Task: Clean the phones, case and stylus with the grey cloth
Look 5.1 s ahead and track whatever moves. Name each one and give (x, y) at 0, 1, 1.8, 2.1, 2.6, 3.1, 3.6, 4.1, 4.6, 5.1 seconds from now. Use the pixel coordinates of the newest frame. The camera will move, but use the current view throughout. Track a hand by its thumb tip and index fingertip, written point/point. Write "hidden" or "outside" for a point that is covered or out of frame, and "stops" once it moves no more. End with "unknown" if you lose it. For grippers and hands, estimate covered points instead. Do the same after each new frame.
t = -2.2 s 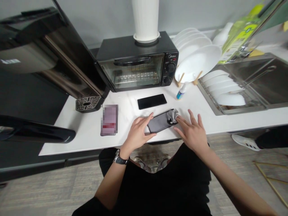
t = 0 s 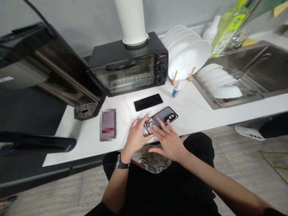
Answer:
grey cleaning cloth: (150, 125) (157, 122) (160, 119) (150, 119) (164, 113) (149, 125) (146, 127) (164, 112) (157, 122) (149, 125)
right hand: (147, 152)/(149, 130) (159, 138)/(160, 122) (160, 137)/(165, 118) (140, 136)/(150, 120) (166, 128)/(167, 117) (149, 145)/(151, 129) (140, 142)/(146, 123) (157, 125)/(165, 110) (157, 139)/(160, 123) (144, 148)/(146, 128)

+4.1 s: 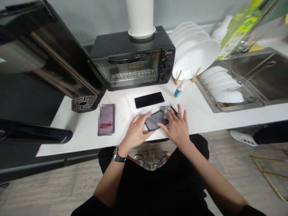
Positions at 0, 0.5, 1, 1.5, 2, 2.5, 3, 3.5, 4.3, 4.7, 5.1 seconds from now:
grey cleaning cloth: (166, 111) (158, 120) (149, 123) (156, 110) (169, 112) (149, 122) (147, 122) (148, 119) (152, 121) (149, 119) (165, 108)
right hand: (157, 123)/(167, 109) (157, 137)/(160, 122) (143, 145)/(146, 125) (145, 129)/(156, 113) (166, 128)/(168, 114) (151, 140)/(150, 127) (139, 143)/(144, 124) (140, 138)/(147, 120) (155, 136)/(155, 122) (141, 136)/(147, 120) (162, 121)/(167, 107)

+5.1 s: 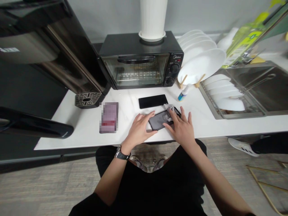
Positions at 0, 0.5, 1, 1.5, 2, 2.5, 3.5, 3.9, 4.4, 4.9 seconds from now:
grey cleaning cloth: (169, 110) (167, 115) (162, 116) (153, 120) (171, 109) (170, 118) (159, 116) (172, 111) (152, 122) (174, 110)
right hand: (165, 123)/(171, 110) (162, 127)/(164, 115) (157, 130)/(160, 116) (148, 140)/(149, 125) (160, 124)/(168, 110) (167, 133)/(167, 121) (151, 132)/(155, 119) (164, 126)/(167, 113) (156, 132)/(156, 120) (163, 124)/(165, 113)

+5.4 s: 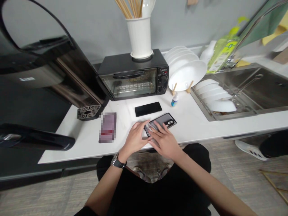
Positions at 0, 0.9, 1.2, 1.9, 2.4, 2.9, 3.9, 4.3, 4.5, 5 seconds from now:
grey cleaning cloth: (149, 128) (165, 118) (163, 119) (140, 128) (160, 120) (161, 121) (151, 125) (161, 121) (161, 119) (153, 127)
grey phone with black-edged case: (161, 123) (155, 128) (156, 130) (159, 123) (158, 126) (155, 125) (161, 123) (157, 126) stops
left hand: (152, 137)/(151, 121) (152, 136)/(149, 121) (152, 134)/(148, 126) (147, 134)/(152, 132) (149, 132)/(156, 128) (150, 129)/(156, 126) (147, 131)/(151, 132) (149, 130)/(156, 126) (150, 129)/(156, 126) (146, 131)/(150, 134)
right hand: (153, 137)/(151, 128) (166, 124)/(163, 118) (168, 124)/(163, 121) (150, 134)/(142, 130) (158, 125)/(154, 121) (167, 118)/(164, 117) (153, 126)/(149, 125) (169, 121)/(164, 119) (167, 118)/(163, 120) (165, 122)/(160, 118)

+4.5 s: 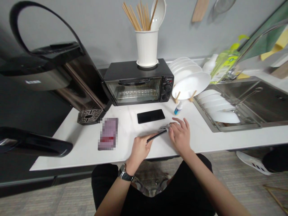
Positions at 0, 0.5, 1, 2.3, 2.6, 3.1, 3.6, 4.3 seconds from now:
grey cleaning cloth: (165, 128) (156, 136) (150, 130) (165, 124) (167, 123) (164, 126) (157, 129) (157, 129)
grey phone with black-edged case: (161, 133) (161, 133) (160, 129) (159, 133) (162, 128) (160, 133) (166, 129) (164, 129)
left hand: (153, 138)/(159, 135) (149, 140)/(153, 142) (147, 141)/(149, 146) (153, 139)/(159, 134) (150, 137)/(154, 139) (154, 139)/(159, 134) (150, 141)/(153, 143) (149, 139)/(152, 141)
right hand: (171, 128)/(167, 128) (169, 131)/(164, 127) (149, 149)/(143, 138) (162, 126)/(164, 128) (146, 138)/(146, 127) (163, 123)/(165, 127) (147, 145)/(143, 133) (146, 142)/(141, 130)

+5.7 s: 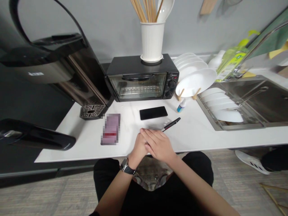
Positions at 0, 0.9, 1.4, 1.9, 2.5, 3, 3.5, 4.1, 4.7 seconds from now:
grey cleaning cloth: hidden (167, 123) (161, 125) (158, 125) (160, 126) (154, 134) (171, 133) (171, 115) (159, 132)
grey phone with black-edged case: (166, 128) (163, 130) (168, 126) (163, 126) (168, 126) (168, 126) (159, 128) (161, 127) (162, 127)
left hand: (151, 135)/(154, 138) (156, 134)/(159, 133) (155, 135)/(156, 133) (150, 136)/(153, 138) (152, 135)/(155, 136) (153, 135)/(155, 136) (158, 126)/(154, 125) unknown
right hand: (142, 145)/(139, 132) (165, 124)/(164, 122) (149, 141)/(148, 126) (144, 142)/(142, 131) (155, 137)/(149, 128) (153, 137)/(149, 127) (173, 130)/(162, 126) (153, 134)/(146, 125) (155, 133)/(154, 127)

